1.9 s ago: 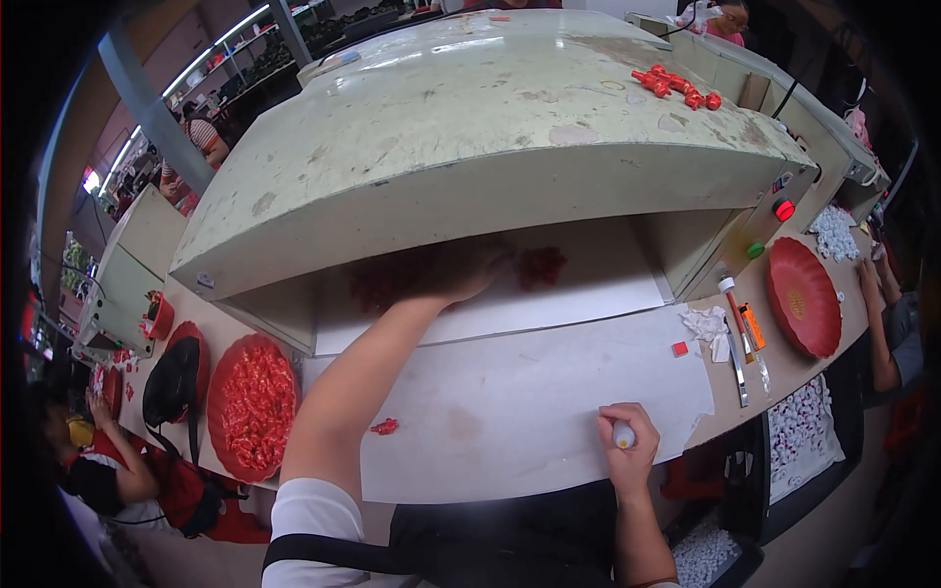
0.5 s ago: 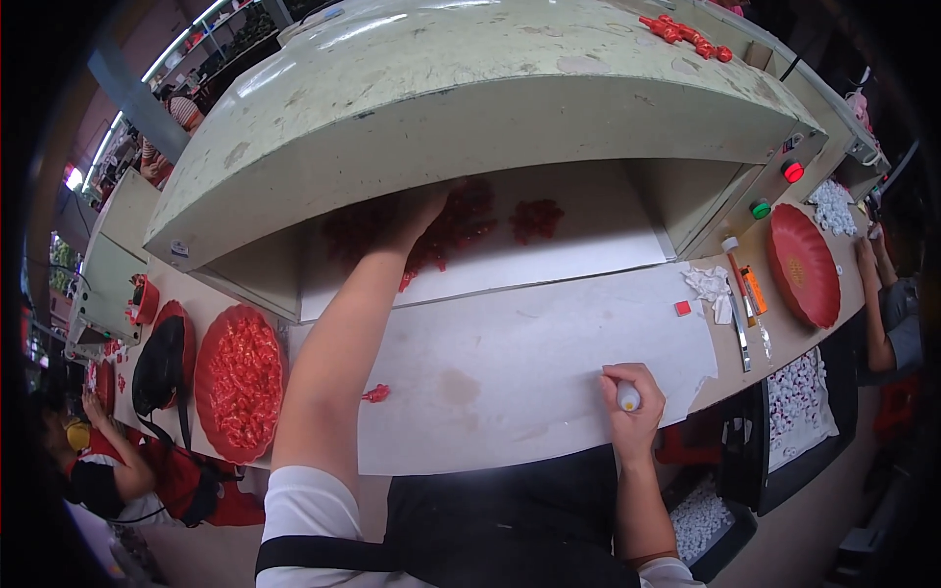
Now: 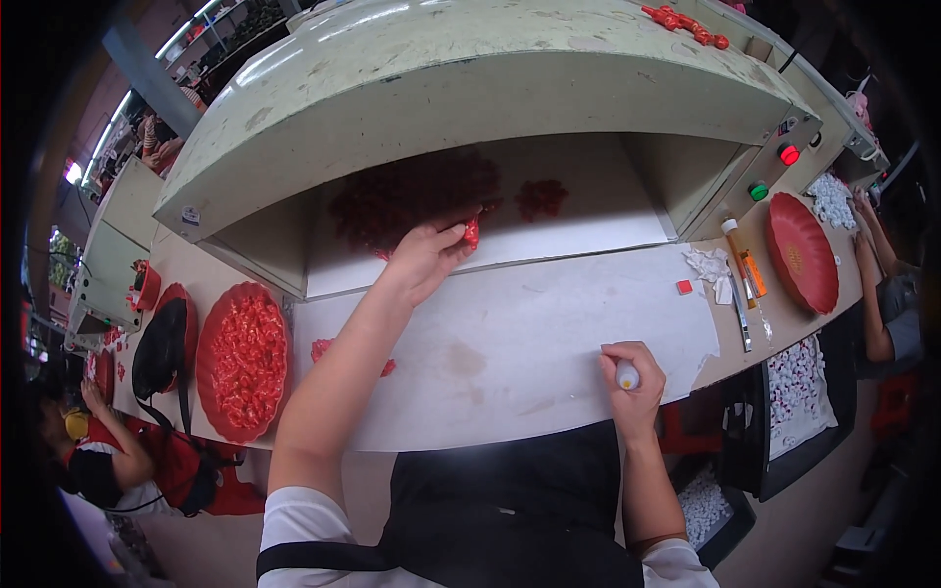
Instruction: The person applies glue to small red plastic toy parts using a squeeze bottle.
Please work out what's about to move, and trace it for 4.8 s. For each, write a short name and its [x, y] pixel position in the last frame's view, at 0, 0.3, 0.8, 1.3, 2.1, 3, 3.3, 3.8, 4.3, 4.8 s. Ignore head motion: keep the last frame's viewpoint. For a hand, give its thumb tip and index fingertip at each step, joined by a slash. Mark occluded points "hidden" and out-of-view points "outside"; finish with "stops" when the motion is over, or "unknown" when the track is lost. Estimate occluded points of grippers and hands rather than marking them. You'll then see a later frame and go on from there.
glue squeeze bottle with yellow nozzle: [628, 376] [625, 377] [621, 388] [619, 387] [617, 392] [618, 391] [623, 376] [599, 401] [604, 443] [558, 482]
red plastic toy body: hidden hidden hidden hidden hidden hidden hidden [496, 381] [501, 418] [501, 429]
heap of red plastic toy bodies: [412, 198] [403, 206] [385, 207] [399, 207] [377, 222] stops
left hand: [462, 225]/[473, 205] [494, 204]/[495, 178] [462, 215]/[458, 181] [440, 152]/[425, 122] [558, 197]/[554, 169] [505, 170]/[514, 152] [459, 172]/[470, 156] [485, 385]/[497, 362] [488, 418]/[499, 404] [482, 425]/[498, 411]
right hand: [606, 358]/[610, 352] [605, 360]/[609, 354] [603, 366]/[606, 359] [601, 367]/[605, 359] [601, 370]/[605, 363] [606, 365]/[609, 360] [609, 372]/[617, 347] [582, 418]/[593, 377] [580, 466]/[629, 425] [526, 512]/[575, 477]

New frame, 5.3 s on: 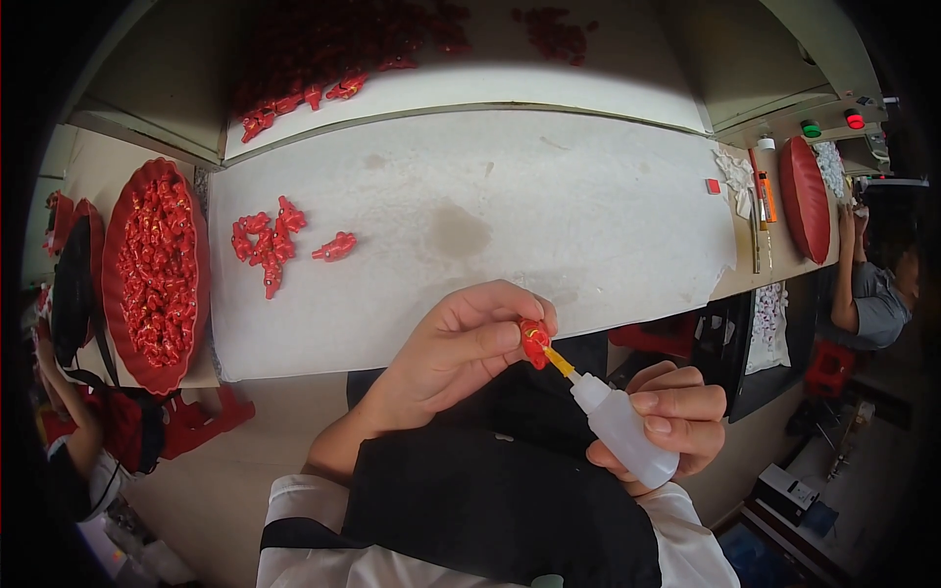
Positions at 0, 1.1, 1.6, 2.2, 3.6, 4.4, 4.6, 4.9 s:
glue squeeze bottle with yellow nozzle: [622, 428] [626, 433] [625, 425] [623, 428] [599, 57] [653, 226] [665, 306] [648, 357]
red plastic toy body: hidden [537, 348] [536, 345] [537, 348] [469, 309] [513, 310] [537, 314] [553, 327]
small red plastic toy piece: hidden hidden hidden hidden hidden [588, 208] [599, 285] [583, 328]
right hand: [572, 464]/[644, 427] [577, 467]/[647, 434] [576, 461]/[647, 424] [564, 459]/[645, 430] [576, 57]/[583, 45] [591, 214]/[599, 199] [600, 297]/[605, 274] [585, 340]/[593, 315]

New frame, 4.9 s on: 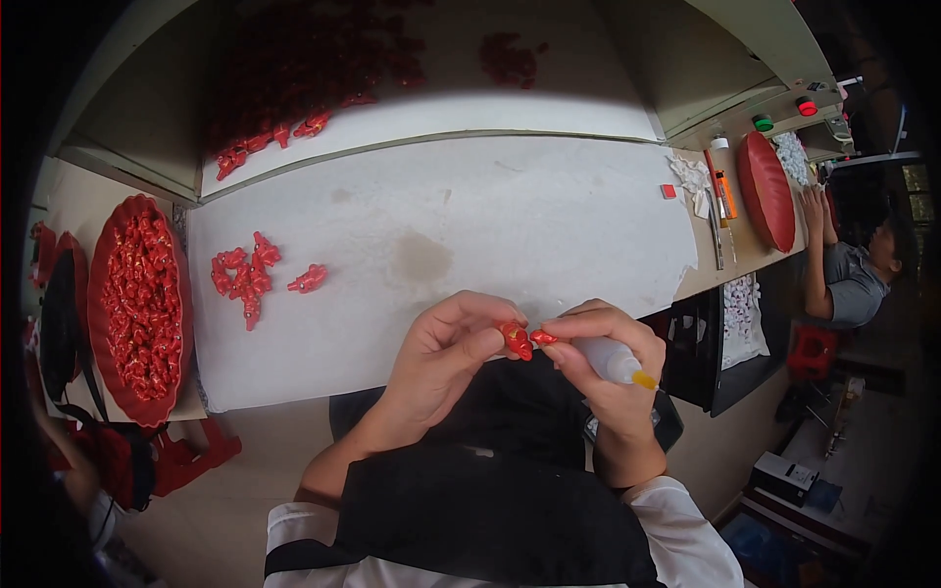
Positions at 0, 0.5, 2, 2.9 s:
glue squeeze bottle with yellow nozzle: [609, 360] [596, 369] [592, 396] [592, 402]
red plastic toy body: [515, 340] [515, 340] hidden [518, 359]
small red plastic toy piece: [543, 338] [532, 342] [529, 356] [529, 361]
right hand: [546, 350]/[551, 325] [538, 355]/[540, 332] [534, 369]/[538, 349] [533, 371]/[539, 354]

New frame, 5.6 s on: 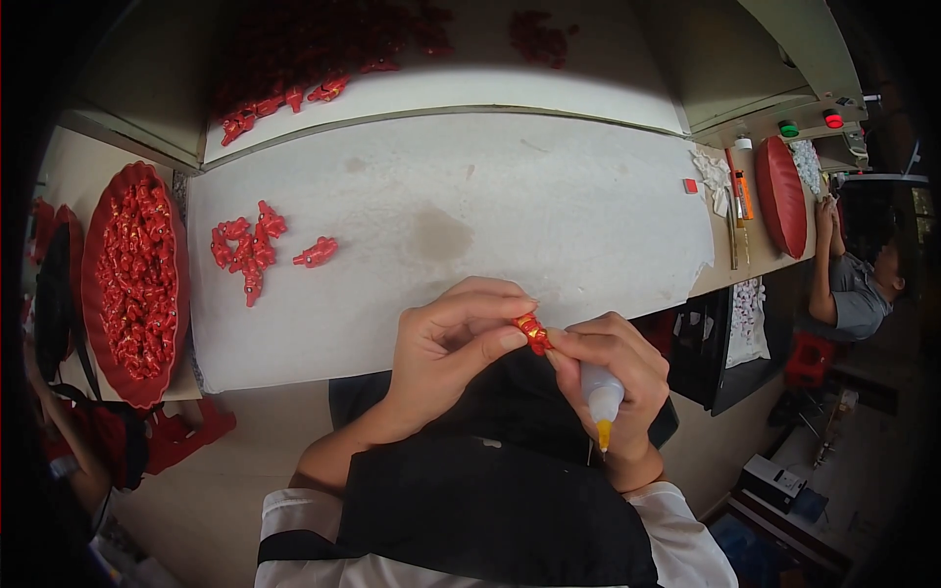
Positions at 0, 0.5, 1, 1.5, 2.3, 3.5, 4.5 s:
glue squeeze bottle with yellow nozzle: [600, 392] [604, 393] [597, 396] [604, 356] [591, 340] [625, 317] [669, 366]
red plastic toy body: hidden [533, 330] [537, 322] [530, 331] [526, 319] [350, 234] [350, 234]
small red plastic toy piece: [544, 341] [544, 341] [548, 336] [541, 332] [534, 318] hidden hidden
red plastic toy body: hidden hidden hidden hidden hidden [435, 42] [512, 300]
right hand: [547, 354]/[556, 333] [547, 353]/[559, 333] [547, 348]/[563, 336] [548, 340]/[558, 327] [541, 328]/[551, 315] [587, 311]/[608, 269] [648, 398]/[686, 344]

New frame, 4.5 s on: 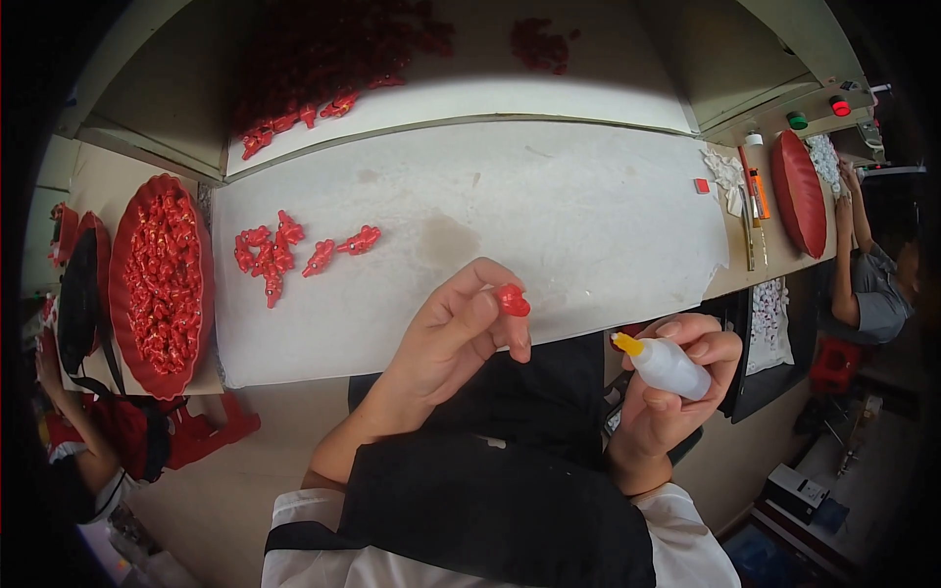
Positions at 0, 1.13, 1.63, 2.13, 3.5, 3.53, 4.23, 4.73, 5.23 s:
glue squeeze bottle with yellow nozzle: [669, 367] [610, 423] [615, 423] hidden [629, 407] [625, 407] [650, 402] [614, 77] [619, 55]
red plastic toy body: [512, 301] [522, 337] [523, 338] [525, 339] [522, 325] [520, 326] [525, 323] [490, 301] [509, 296]
left hand: [479, 297]/[522, 294] [494, 324]/[534, 317] [495, 326]/[535, 319] [497, 326]/[536, 319] [501, 318]/[531, 303] [501, 318]/[531, 303] [502, 316]/[532, 301] [460, 298]/[489, 279] [480, 295]/[514, 273]
right hand: [645, 398]/[689, 345] [558, 459]/[631, 419] [563, 458]/[633, 419] unknown

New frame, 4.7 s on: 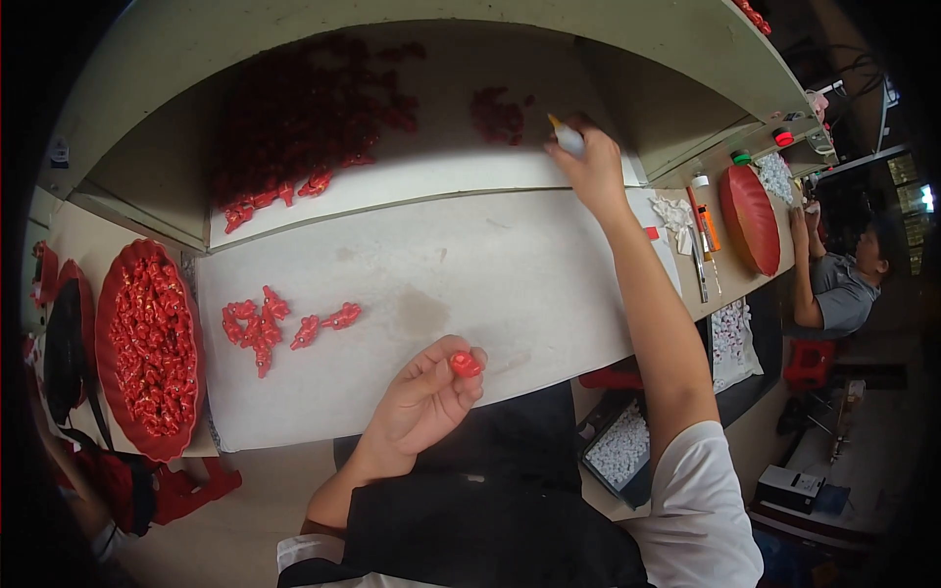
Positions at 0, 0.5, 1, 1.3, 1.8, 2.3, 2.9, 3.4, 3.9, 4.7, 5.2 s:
glue squeeze bottle with yellow nozzle: [568, 138] [572, 115] [630, 388] [617, 416] [607, 421] [606, 432] [594, 414] [591, 402] [589, 402] [585, 410] [582, 415]
red plastic toy body: [465, 363] [481, 357] [524, 404] [528, 408] [531, 406] [535, 406] [531, 394] [526, 389] stops
small red plastic toy piece: hidden hidden [574, 390] [557, 406] [546, 409] [548, 409] [541, 393] [536, 386] [533, 387] [536, 381] [531, 392]
left hand: [438, 362]/[462, 343] [455, 358]/[484, 337] [504, 396]/[520, 384] [511, 409]/[525, 388] [518, 407]/[529, 389] [519, 406]/[533, 388] [517, 394]/[529, 378] [509, 387]/[523, 372] unknown
right hand: [554, 147]/[560, 128] [561, 126]/[556, 107] [565, 404]/[579, 381] [549, 420]/[563, 400] [543, 420]/[557, 402] [554, 415]/[555, 402] [549, 403]/[549, 388] [544, 396]/[542, 380] [542, 397]/[543, 382] unknown

